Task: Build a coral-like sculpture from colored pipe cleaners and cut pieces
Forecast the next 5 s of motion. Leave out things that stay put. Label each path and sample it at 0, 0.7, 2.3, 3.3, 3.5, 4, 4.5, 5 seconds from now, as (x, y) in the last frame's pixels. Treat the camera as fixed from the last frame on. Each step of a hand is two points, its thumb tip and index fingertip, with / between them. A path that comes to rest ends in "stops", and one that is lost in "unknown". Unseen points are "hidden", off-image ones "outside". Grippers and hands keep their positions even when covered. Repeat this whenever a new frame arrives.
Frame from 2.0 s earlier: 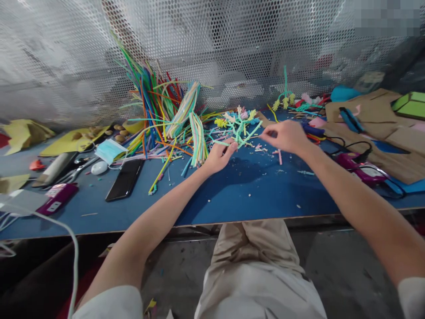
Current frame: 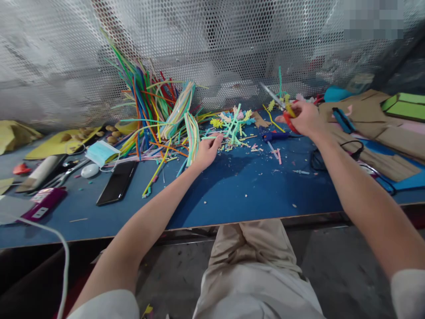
red and yellow scissors: (284, 109) (247, 147) (304, 127) (310, 130) stops
mint green pipe cleaner piece: (231, 126) (232, 119) (226, 137) (238, 140) (241, 138) (241, 142) stops
left hand: (223, 136)/(218, 151) (218, 133)/(222, 147) (223, 136)/(220, 154) (240, 152)/(243, 153) (244, 159)/(247, 156) (237, 149)/(240, 145) (238, 150)/(240, 147) (238, 151)/(241, 148)
right hand: (271, 123)/(280, 122) (236, 155)/(252, 153) (288, 123)/(296, 121) (244, 140)/(242, 139) (246, 139)/(245, 138) (244, 144)/(243, 140) (245, 144)/(243, 143) (245, 144)/(242, 146)

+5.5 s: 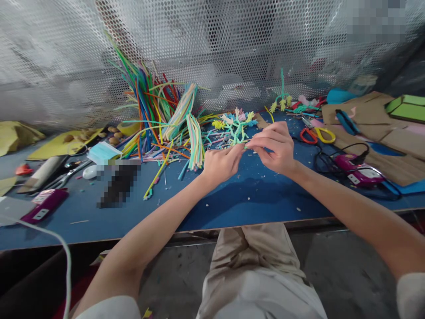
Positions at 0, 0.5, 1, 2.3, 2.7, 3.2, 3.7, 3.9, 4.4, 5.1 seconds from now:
mint green pipe cleaner piece: (246, 145) (247, 144) (246, 146) (260, 127) (251, 117) (241, 103) (286, 121) (280, 125) (265, 129) (263, 124)
left hand: (241, 152)/(242, 150) (242, 150)/(241, 149) (244, 151)/(242, 150) (230, 148)/(227, 152) (226, 144)/(228, 151) (224, 141)/(227, 147) (239, 152)/(234, 157) (239, 154)/(233, 160) (237, 158)/(227, 166) (236, 160)/(228, 165)
right hand: (249, 145)/(244, 146) (249, 143)/(248, 139) (249, 143)/(246, 145) (274, 120)/(271, 122) (278, 123)/(276, 124) (245, 153)/(241, 130) (241, 155)/(239, 142) (248, 145)/(244, 137) (264, 132)/(257, 128) (261, 128)/(255, 129)

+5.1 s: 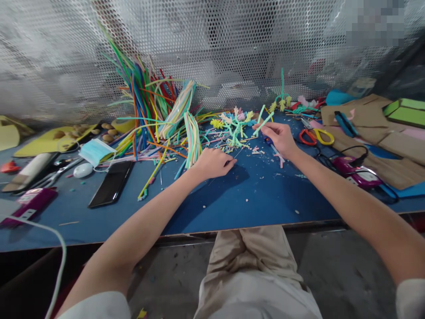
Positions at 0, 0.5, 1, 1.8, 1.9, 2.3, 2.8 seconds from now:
mint green pipe cleaner piece: (263, 125) (264, 127) (250, 141) (238, 152) (236, 156) stops
mint green pipe cleaner piece: (260, 114) (266, 111) (258, 120) (248, 132) (243, 142) (242, 145) (240, 146)
left hand: (234, 160)/(227, 166) (236, 162)/(226, 166) (238, 160)/(232, 163) (235, 157)/(229, 161) (234, 155)/(230, 157) (242, 159)/(245, 148) (238, 156)/(238, 154)
right hand: (260, 129)/(254, 129) (266, 124)/(260, 126) (251, 140)/(250, 142) (254, 140)/(252, 138) (249, 147)/(246, 142) (243, 156)/(238, 145) (246, 153)/(241, 144)

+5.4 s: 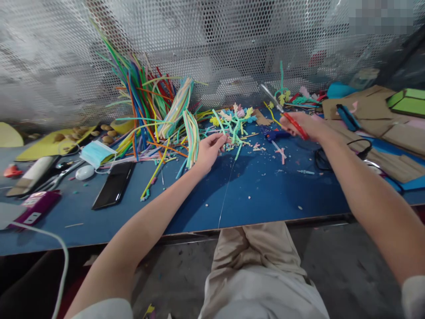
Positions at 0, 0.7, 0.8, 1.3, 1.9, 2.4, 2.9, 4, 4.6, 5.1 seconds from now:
red and yellow scissors: (284, 115) (251, 147) (252, 147) (253, 145) (250, 147) (247, 149) (248, 149) (252, 138) (256, 134) (263, 130)
mint green pipe cleaner piece: (220, 123) (232, 123) (233, 123) (233, 125) (234, 126) (235, 127) (236, 130) (240, 144) (240, 142) (242, 141)
left hand: (227, 137)/(229, 138) (228, 138)/(231, 141) (227, 138)/(232, 142) (226, 135)/(233, 141) (229, 139)/(233, 142) (231, 142)/(233, 146) (230, 142)/(231, 149) (240, 148)/(237, 148) (230, 147)/(232, 143) (234, 154)/(237, 145)
right hand: (276, 118)/(286, 127) (246, 161)/(258, 156) (247, 162)/(259, 156) (245, 158)/(258, 153) (244, 161)/(253, 155) (242, 165)/(249, 158) (246, 159)/(251, 155) (239, 151)/(248, 145) (242, 143)/(251, 144) (247, 138)/(257, 139)

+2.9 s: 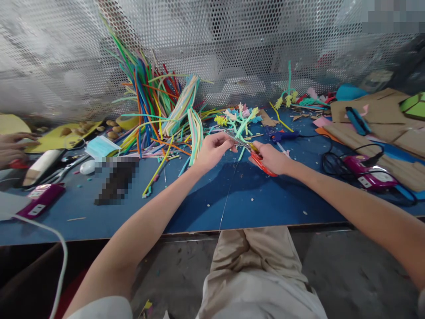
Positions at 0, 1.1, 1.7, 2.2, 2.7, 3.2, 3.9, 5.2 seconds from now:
red and yellow scissors: (252, 150) (258, 139) (262, 135) (270, 131) (267, 132) (261, 135) (252, 144) (273, 127)
mint green pipe cleaner piece: (242, 130) (244, 144) (245, 143) (247, 142) (249, 138) (250, 139) (245, 148) (252, 144)
left hand: (235, 142)/(235, 149) (245, 149)/(242, 149) (234, 147)/(236, 143) (238, 155)/(241, 145) (242, 152)/(249, 139) (243, 156)/(253, 143) (248, 151)/(245, 155) (247, 151)/(245, 149)
right hand: (250, 160)/(255, 156) (244, 151)/(253, 146) (247, 144)/(256, 144) (252, 138)/(262, 140) (250, 142)/(260, 141) (247, 146)/(254, 144) (240, 158)/(251, 150) (254, 136)/(263, 136)

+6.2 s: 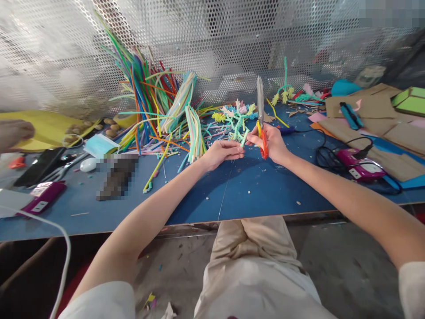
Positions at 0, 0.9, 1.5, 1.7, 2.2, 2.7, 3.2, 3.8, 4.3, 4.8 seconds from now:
red and yellow scissors: (261, 128) (259, 133) (255, 141) (255, 142) (254, 145) (256, 145) (257, 134) (260, 129) (259, 135) (259, 137)
mint green pipe cleaner piece: (244, 138) (227, 118) (236, 119) (239, 124) (241, 130) (243, 130) hidden hidden hidden hidden
left hand: (243, 149)/(242, 148) (228, 130)/(227, 130) (234, 133)/(233, 132) (237, 135)/(236, 136) (239, 138)/(237, 140) (238, 140)/(237, 142) (223, 127)/(222, 128) (211, 128)/(211, 130) (216, 121)/(216, 120) (214, 128)/(215, 125)
right hand: (246, 138)/(252, 137) (254, 146)/(260, 144) (248, 152)/(258, 147) (248, 154)/(258, 149) (248, 157)/(256, 153) (257, 154)/(259, 149) (250, 143)/(262, 139) (250, 137)/(259, 136) (247, 140)/(257, 139) (247, 142)/(258, 140)

